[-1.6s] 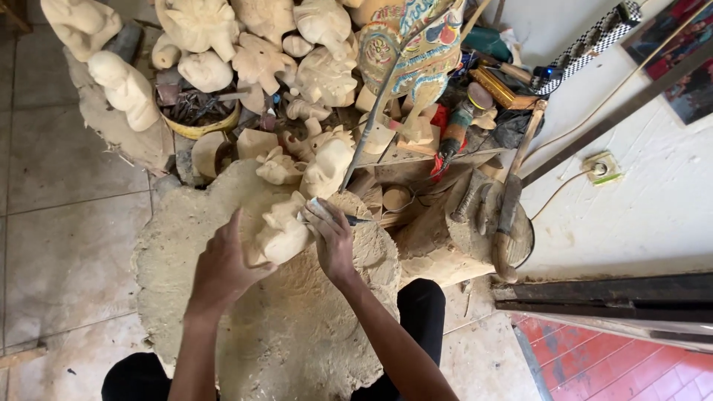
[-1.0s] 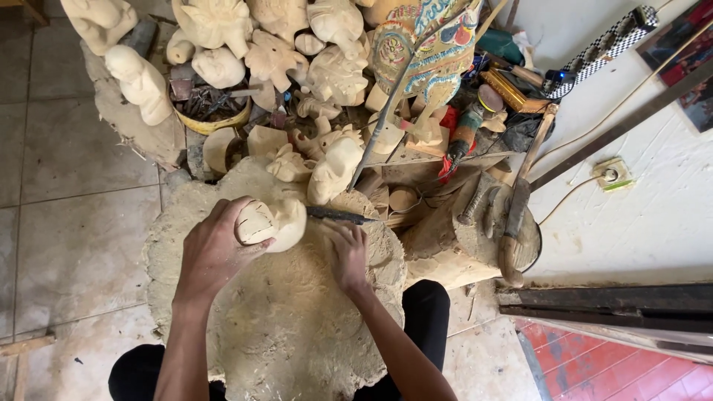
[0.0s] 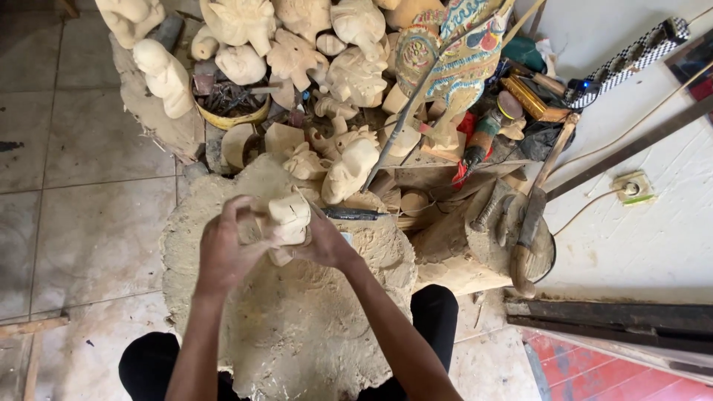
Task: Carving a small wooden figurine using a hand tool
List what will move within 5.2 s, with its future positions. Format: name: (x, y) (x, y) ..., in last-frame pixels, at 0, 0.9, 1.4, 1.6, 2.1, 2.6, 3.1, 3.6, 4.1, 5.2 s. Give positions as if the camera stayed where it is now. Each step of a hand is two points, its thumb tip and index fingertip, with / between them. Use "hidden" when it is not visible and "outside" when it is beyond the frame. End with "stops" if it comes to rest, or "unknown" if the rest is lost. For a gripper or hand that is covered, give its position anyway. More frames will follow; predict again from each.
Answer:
large pale wooden figurine with square base: (285, 224) (257, 171) stops
small jagged wooden figurine: (305, 163) (305, 163) (304, 149) (304, 144) (303, 130) (303, 215) (303, 228) (301, 223) stops
black corded rotary carving tool: (351, 214) (351, 214) (351, 214) (351, 214) (351, 214) (351, 214) (343, 213) (359, 216) (350, 221) (339, 227)
left hand: (274, 235)/(253, 197) (251, 193)/(229, 167) (279, 200)/(230, 158) (279, 199)/(234, 155) (279, 195)/(229, 158) (335, 223)/(304, 193) (309, 240)/(290, 215) (308, 236)/(283, 203) (312, 237)/(305, 204) (315, 241)/(293, 199)
right hand: (280, 256)/(289, 202) (272, 193)/(270, 152) (298, 161)/(297, 128) (293, 181)/(292, 157) (295, 155)/(304, 121) (299, 249)/(316, 204) (352, 225)/(352, 206) (357, 239)/(361, 220) (349, 251)/(351, 226) (335, 242)/(339, 231)

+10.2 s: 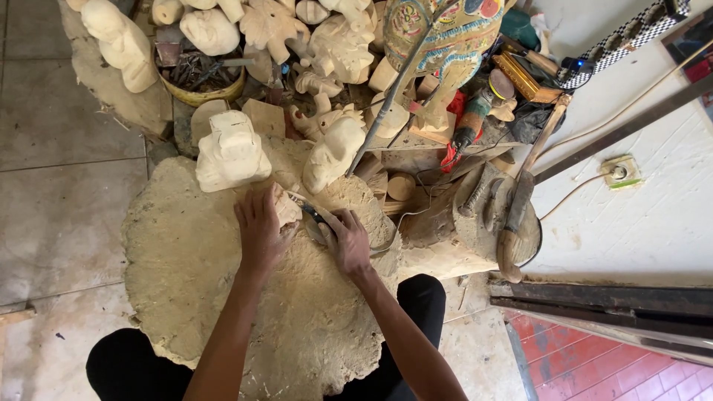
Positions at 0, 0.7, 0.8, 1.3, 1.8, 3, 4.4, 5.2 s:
right hand: (319, 225)/(320, 217) (318, 228)/(319, 219) (317, 229)/(318, 222) (315, 232)/(317, 227) (316, 234)/(318, 229) (317, 228)/(318, 220) (319, 222)/(317, 211) (306, 221)/(305, 212)

